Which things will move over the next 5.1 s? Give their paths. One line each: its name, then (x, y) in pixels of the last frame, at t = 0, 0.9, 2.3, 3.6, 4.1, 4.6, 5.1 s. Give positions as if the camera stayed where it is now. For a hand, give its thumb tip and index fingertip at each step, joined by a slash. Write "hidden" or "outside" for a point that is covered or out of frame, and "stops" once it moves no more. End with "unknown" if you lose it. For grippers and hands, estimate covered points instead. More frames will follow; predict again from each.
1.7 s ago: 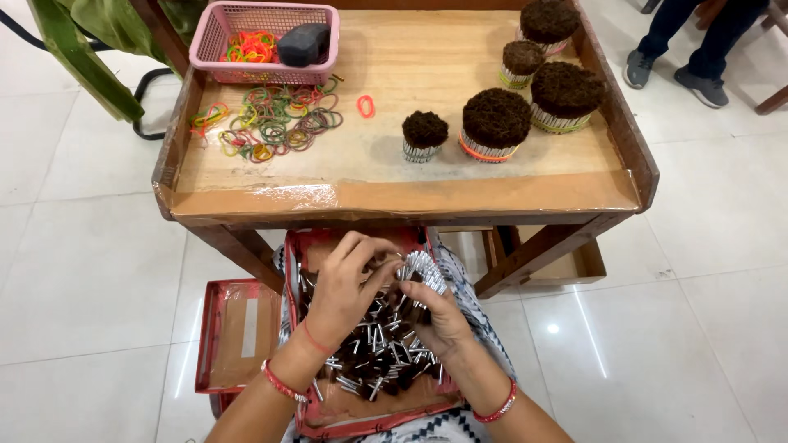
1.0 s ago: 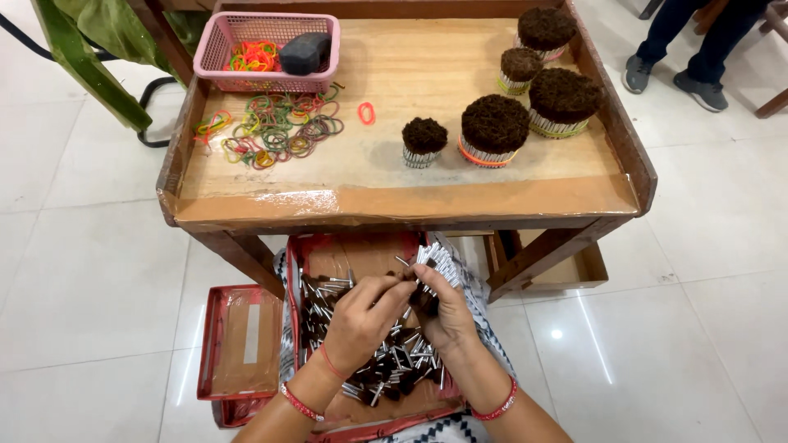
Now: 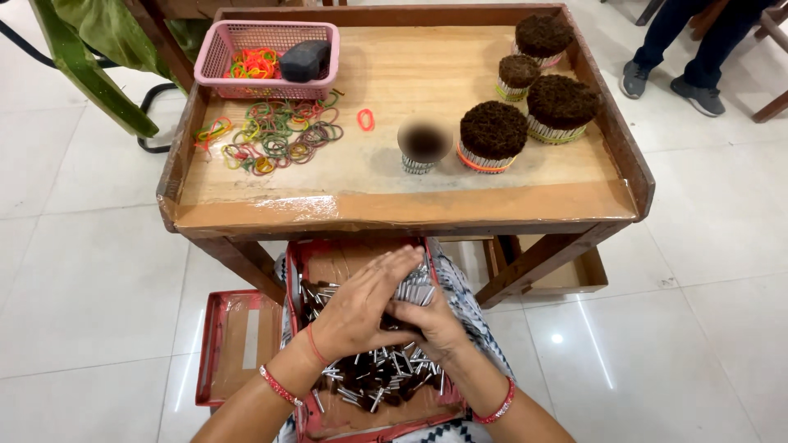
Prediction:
bundle of brown brush heads with silver ferrules: (414, 290) (402, 288) (399, 233) (394, 265) (394, 226) (357, 167) (395, 154)
small bundle of brown brush heads: (424, 148) (424, 148) (424, 148) (424, 148) (424, 148) (424, 148) (444, 132)
left hand: (413, 337)/(418, 261) (402, 304)/(415, 265) (311, 266)/(314, 264) (396, 315)/(376, 206) (398, 289)/(395, 198) (364, 199)/(341, 164) (404, 172)/(404, 112)
right hand: (395, 305)/(396, 272) (392, 312)/(389, 289) (376, 263)/(377, 227) (372, 296)/(374, 249) (379, 253)/(377, 200) (364, 188)/(375, 152) (401, 176)/(397, 154)

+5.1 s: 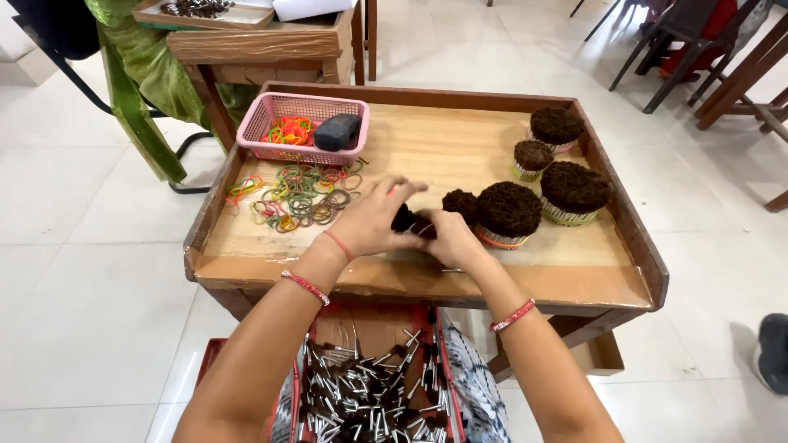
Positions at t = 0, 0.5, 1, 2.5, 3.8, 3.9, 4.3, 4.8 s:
bundle of brown brush heads with silver ferrules: (411, 223) (407, 227) (399, 227) (400, 234) (412, 212) (423, 225) stops
single brush head with silver ferrule: (453, 271) (462, 275) (467, 266) (443, 233) (471, 237) (466, 237) (497, 309) (478, 375)
left hand: (419, 242)/(422, 187) (415, 247)/(417, 221) (424, 217)/(413, 188) (409, 259)/(393, 200) (427, 229)/(415, 182) (427, 249)/(425, 205) (412, 326)/(413, 313) (406, 347)/(405, 338)
right hand: (416, 243)/(413, 221) (464, 279)/(471, 272) (468, 267)/(470, 261) (447, 238)/(445, 234) (472, 238)/(467, 237) (469, 239)/(467, 228) (495, 311)/(487, 302) (477, 367)/(457, 359)

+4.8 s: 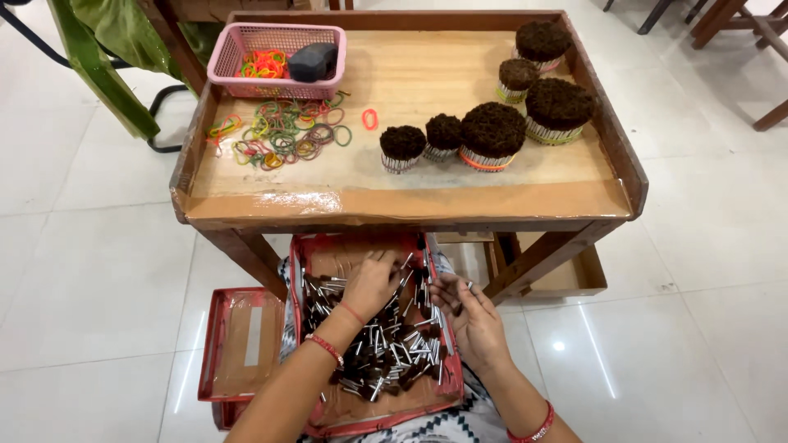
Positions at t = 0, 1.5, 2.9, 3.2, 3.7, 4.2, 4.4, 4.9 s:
loose bunch of brush heads with silver ferrules: hidden (463, 286) (428, 304) (448, 297) (450, 301) (446, 298) (448, 300) (438, 298)
left hand: (398, 272)/(397, 264) (416, 290)/(422, 279) (411, 330)/(420, 316) (393, 298)/(400, 281) (405, 267)/(401, 262) (424, 303)/(431, 281) (416, 261)/(417, 251) (425, 303)/(425, 286)
right hand: (464, 283)/(446, 278) (477, 270)/(460, 275) (432, 296)/(419, 295) (446, 290)/(436, 285) (454, 285)/(443, 292) (445, 283)/(432, 280) (455, 284)/(441, 294) (443, 279)/(428, 279)

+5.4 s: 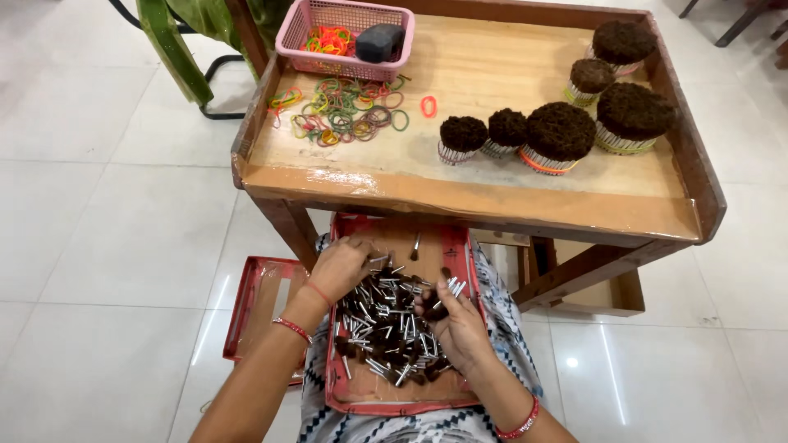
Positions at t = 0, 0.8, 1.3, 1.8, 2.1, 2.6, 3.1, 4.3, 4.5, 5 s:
loose bunch of brush heads with silver ferrules: (443, 299) (431, 302) (425, 294) (424, 302) (437, 296) (436, 290) (439, 290) (454, 291) (455, 303) (432, 301)
left hand: (365, 260)/(371, 249) (348, 278)/(356, 270) (407, 296)/(406, 277) (414, 333)/(433, 273) (375, 237)/(358, 229) (371, 240)/(380, 227) (392, 263)/(383, 247) (389, 301)/(390, 286) (389, 291)/(388, 282) (426, 347)/(443, 267)
right hand: (444, 282)/(434, 290) (430, 294)/(421, 293) (421, 285)/(411, 278) (418, 294)/(411, 295) (431, 288)/(423, 293) (434, 275)/(429, 286) (439, 272)/(430, 278) (451, 280)/(442, 284) (449, 293)/(441, 294) (427, 293)/(418, 285)

